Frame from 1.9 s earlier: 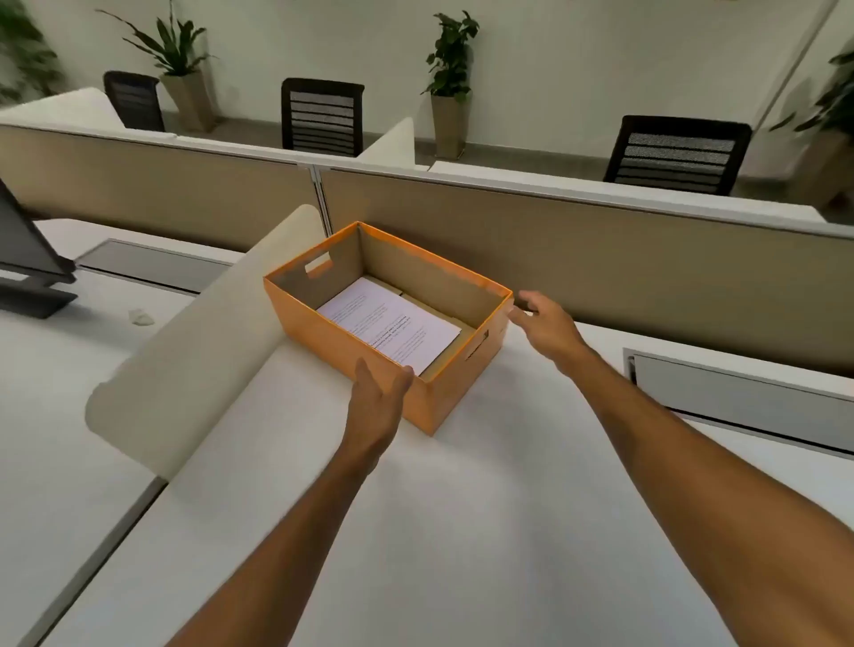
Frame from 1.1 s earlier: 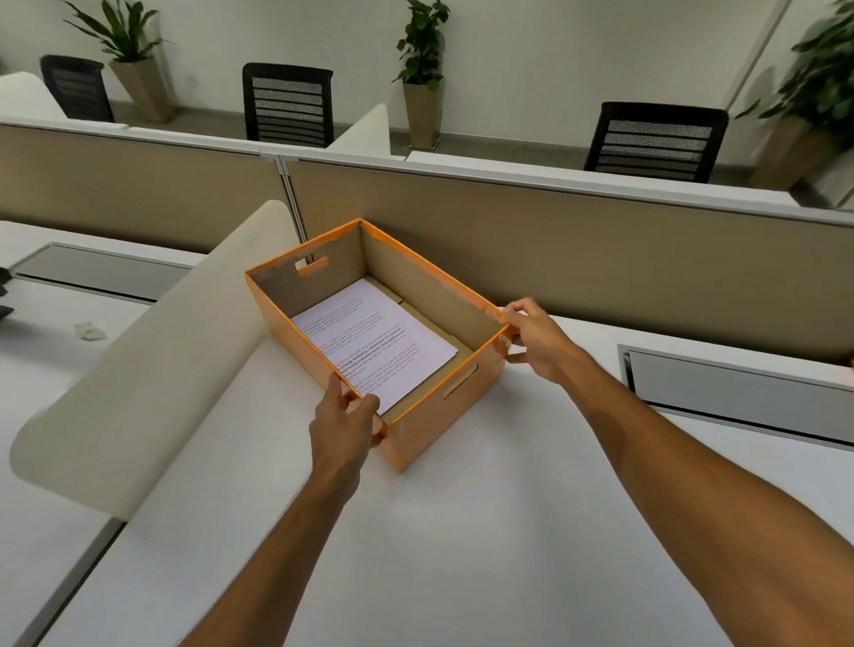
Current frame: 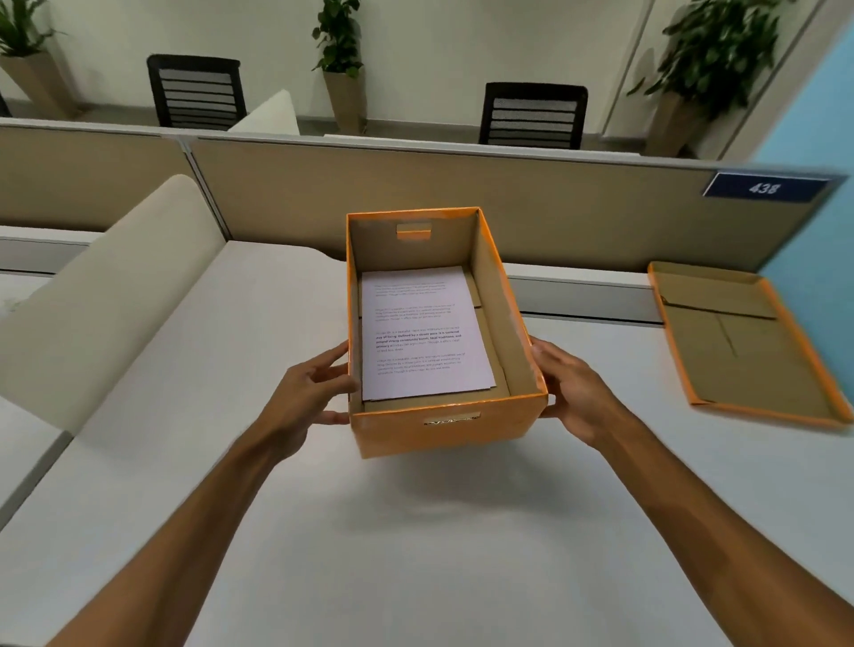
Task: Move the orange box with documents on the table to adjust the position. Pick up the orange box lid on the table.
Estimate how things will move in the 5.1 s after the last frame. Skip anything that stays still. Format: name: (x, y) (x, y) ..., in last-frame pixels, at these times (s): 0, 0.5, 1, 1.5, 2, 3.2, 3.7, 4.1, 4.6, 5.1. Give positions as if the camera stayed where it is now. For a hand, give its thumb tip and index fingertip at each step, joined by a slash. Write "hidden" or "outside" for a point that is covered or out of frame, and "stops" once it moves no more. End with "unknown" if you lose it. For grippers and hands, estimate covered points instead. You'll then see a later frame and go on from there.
orange box with documents: (434, 334) (479, 395) (483, 433) (486, 442) (419, 435) stops
orange box lid: (741, 343) (741, 343) (741, 343) (741, 343) (741, 343) (741, 343) (741, 343) (741, 344) (742, 341) (713, 331)
left hand: (359, 379)/(356, 340) (414, 455)/(405, 410) (406, 519)/(398, 461) (406, 533)/(395, 470) (412, 524)/(382, 454) (730, 404)/(703, 371) (736, 391)/(695, 371) (716, 387)/(707, 384) (716, 387)/(718, 374) (705, 372)/(699, 358)
right hand: (535, 347)/(519, 336) (608, 451)/(589, 426) (613, 523)/(597, 492) (614, 543)/(595, 520) (629, 540)/(612, 527) (803, 415)/(796, 399) (815, 414)/(837, 394) (839, 413)/(853, 404) outside/(847, 400) outside/(839, 389)

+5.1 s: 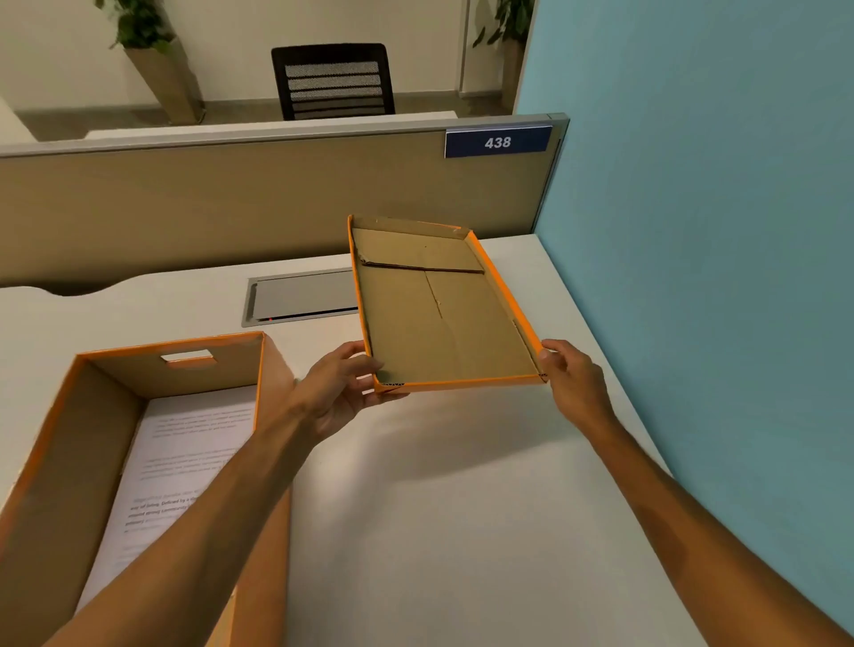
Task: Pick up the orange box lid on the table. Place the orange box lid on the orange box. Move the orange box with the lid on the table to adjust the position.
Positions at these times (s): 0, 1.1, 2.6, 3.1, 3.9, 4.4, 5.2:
orange box lid: (438, 307) (223, 317) (201, 477) (107, 509) (127, 506) (144, 508) (160, 496)
left hand: (384, 367)/(388, 350) (143, 512)/(178, 434) outside outside outside outside outside
right hand: (549, 353)/(542, 345) (245, 533)/(286, 485) outside/(368, 593) outside/(228, 622) outside/(226, 610) (199, 646)/(234, 606) (201, 546)/(223, 521)

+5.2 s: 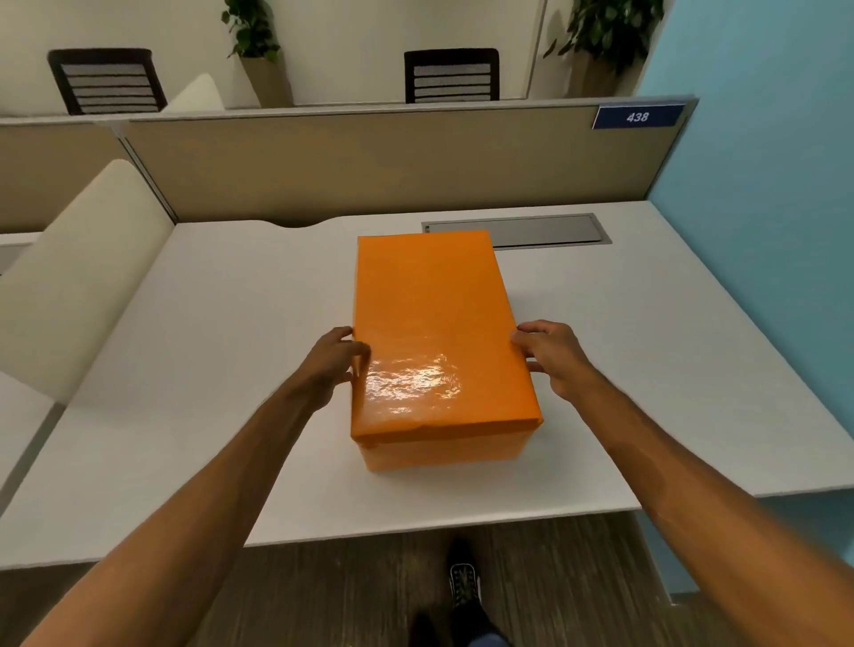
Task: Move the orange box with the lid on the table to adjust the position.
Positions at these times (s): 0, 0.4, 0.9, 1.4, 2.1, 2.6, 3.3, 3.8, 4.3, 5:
orange box with documents: (444, 448) (444, 448) (444, 448) (444, 448) (444, 448) (447, 434) (376, 387) (255, 354) (180, 321) (167, 307)
orange box lid: (436, 331) (436, 335) (437, 337) (436, 343) (437, 332) (435, 327) (359, 290) (254, 268) (192, 245) (187, 235)
left hand: (369, 343)/(362, 330) (368, 290)/(366, 289) (373, 252)/(373, 262) (373, 256)/(363, 271) (367, 306)/(358, 299) (371, 321)/(355, 303) (294, 288)/(282, 278) (181, 263)/(181, 252) (125, 239)/(131, 234) (119, 223)/(121, 225)
right hand: (512, 331)/(514, 326) (497, 275)/(497, 275) (485, 236)/(482, 251) (485, 241)/(484, 251) (495, 282)/(489, 291) (498, 302)/(493, 304) (419, 267)/(420, 267) (305, 248)/(318, 244) (234, 229)/(251, 230) (226, 216)/(254, 223)

